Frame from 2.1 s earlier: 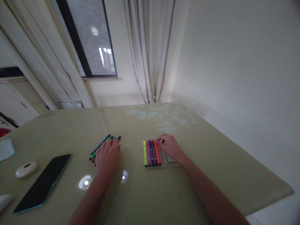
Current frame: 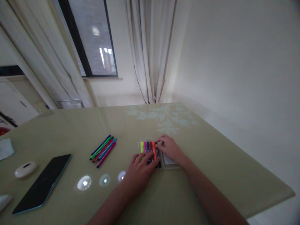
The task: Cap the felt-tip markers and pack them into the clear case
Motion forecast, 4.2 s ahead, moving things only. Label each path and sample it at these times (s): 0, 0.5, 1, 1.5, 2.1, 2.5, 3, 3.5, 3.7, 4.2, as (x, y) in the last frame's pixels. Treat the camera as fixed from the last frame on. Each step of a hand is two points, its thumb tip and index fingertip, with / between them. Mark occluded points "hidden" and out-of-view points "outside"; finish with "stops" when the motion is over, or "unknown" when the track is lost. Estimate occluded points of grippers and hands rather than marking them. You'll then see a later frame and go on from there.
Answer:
clear plastic marker case: (162, 157) (162, 157) (162, 157) (158, 155) (148, 151) (149, 154) (150, 156) stops
black marker: (158, 154) (147, 150) stops
magenta marker: (107, 155) (100, 162) (137, 146) (162, 141) (159, 150) (159, 153) (153, 155) stops
light blue marker: (107, 150) (107, 150) (107, 150) (107, 150) (107, 150) (107, 150) (107, 150) (107, 150) (112, 149) (122, 146)
left hand: (151, 167)/(159, 158) (128, 148)/(129, 145) (137, 145)/(137, 146) (152, 163)/(151, 152) (143, 157)/(145, 150) (149, 168)/(152, 156) (152, 171)/(154, 162) (152, 167)/(154, 157) (119, 144)/(119, 144) (122, 147)/(121, 149)
right hand: (156, 145)/(154, 143) (156, 143)/(154, 142) (152, 140)/(150, 142) (166, 128)/(166, 131) (157, 134)/(160, 136) (154, 136)/(156, 138) (149, 145)/(149, 145) (152, 146)/(150, 146) (154, 141)/(153, 142) (154, 141)/(152, 143)

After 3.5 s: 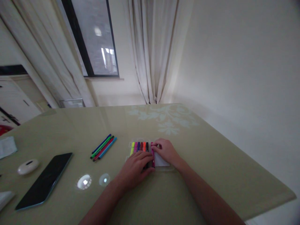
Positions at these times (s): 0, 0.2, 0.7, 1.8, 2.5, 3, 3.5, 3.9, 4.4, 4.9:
light blue marker: (108, 148) (113, 147) (123, 146) (160, 148) (156, 155) stops
red marker: (104, 150) (104, 150) (104, 150) (104, 150) (104, 150) (110, 142) (128, 142) (153, 151) (152, 145) (151, 148)
left hand: (153, 167)/(155, 157) (119, 144)/(120, 144) (122, 147)/(121, 149) (155, 168)/(156, 151) (155, 171)/(158, 158) (111, 144)/(110, 142) (127, 141)/(129, 145) (148, 152)/(151, 150) (150, 155)/(149, 149) (148, 157)/(149, 150)
right hand: (152, 146)/(151, 146) (155, 141)/(153, 142) (154, 141)/(153, 143) (159, 136)/(156, 134) (156, 147)/(154, 147) (156, 143)/(155, 145) (152, 142)/(151, 142) (154, 137)/(150, 138) (154, 137)/(153, 135) (155, 137)/(153, 134)

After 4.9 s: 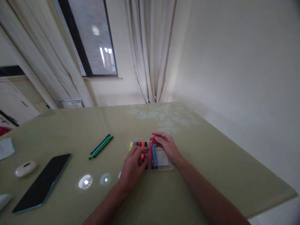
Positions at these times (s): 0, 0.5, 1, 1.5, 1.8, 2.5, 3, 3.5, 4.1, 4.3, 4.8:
red marker: (149, 149) (157, 153) (158, 156) stops
dark green marker: (103, 148) (103, 148) (103, 148) (110, 140) (111, 144) (148, 153) (158, 149) (160, 155) (159, 157) stops
bright green marker: (100, 148) (100, 148) (100, 148) (100, 148) (100, 148) (100, 148) (100, 148) (100, 148) (100, 148) (100, 148) (110, 143)
left hand: (147, 157)/(149, 150) (155, 171)/(157, 154) (154, 170)/(160, 158) (111, 144)/(110, 141) (108, 146)/(105, 147) (148, 157)/(149, 151) (154, 167)/(157, 151) (155, 172)/(158, 159) (157, 171)/(161, 161) (134, 147)/(135, 142) (107, 145)/(105, 146)
right hand: (155, 137)/(152, 134) (156, 140)/(154, 138) (156, 147)/(154, 145) (158, 141)/(156, 140) (157, 140)/(155, 140) (154, 137)/(154, 135) (161, 134)/(158, 132) (158, 142)/(155, 141) (158, 146)/(158, 146) (159, 142)/(158, 143) (158, 140)/(157, 142)

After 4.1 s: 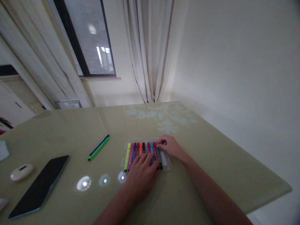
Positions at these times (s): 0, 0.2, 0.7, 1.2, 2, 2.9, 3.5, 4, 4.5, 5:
clear plastic marker case: (147, 156) (147, 156) (147, 156) (147, 156) (142, 152) stops
bright green marker: (99, 149) (99, 149) (109, 144) (144, 147) (160, 152) (159, 150) stops
dark blue marker: (99, 145) (99, 145) (99, 145) (99, 145) (99, 145) (99, 145) (146, 143) (156, 144) (164, 148) (161, 150)
left hand: (157, 171)/(161, 160) (134, 147)/(135, 142) (106, 145)/(104, 147) (144, 146)/(145, 146) (153, 164)/(154, 148) (143, 151)/(146, 144) (139, 147)/(139, 146) (148, 154)/(152, 147) (157, 166)/(161, 155) (158, 168)/(164, 156)
right hand: (158, 145)/(157, 146) (158, 141)/(157, 142) (158, 140)/(157, 141) (148, 140)/(148, 143) (155, 137)/(153, 134) (156, 137)/(154, 137) (150, 138)/(148, 139) (155, 135)/(153, 130) (158, 136)/(156, 133) (157, 140)/(155, 138)

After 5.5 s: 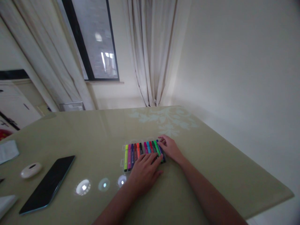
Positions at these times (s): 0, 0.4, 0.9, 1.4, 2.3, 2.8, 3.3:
clear plastic marker case: (143, 154) (144, 155) (146, 150) (144, 145) (150, 153) stops
left hand: (161, 169)/(162, 156) (123, 146)/(120, 156) (126, 140)/(130, 150) (147, 153)/(143, 143) (146, 153)/(147, 147) (147, 153)/(148, 148) (148, 151)/(147, 145)
right hand: (159, 142)/(157, 138) (160, 141)/(163, 148) (160, 136)/(157, 139) (152, 145)/(144, 141) (154, 147)/(154, 137) (155, 147)/(155, 139) (154, 147)/(156, 140)

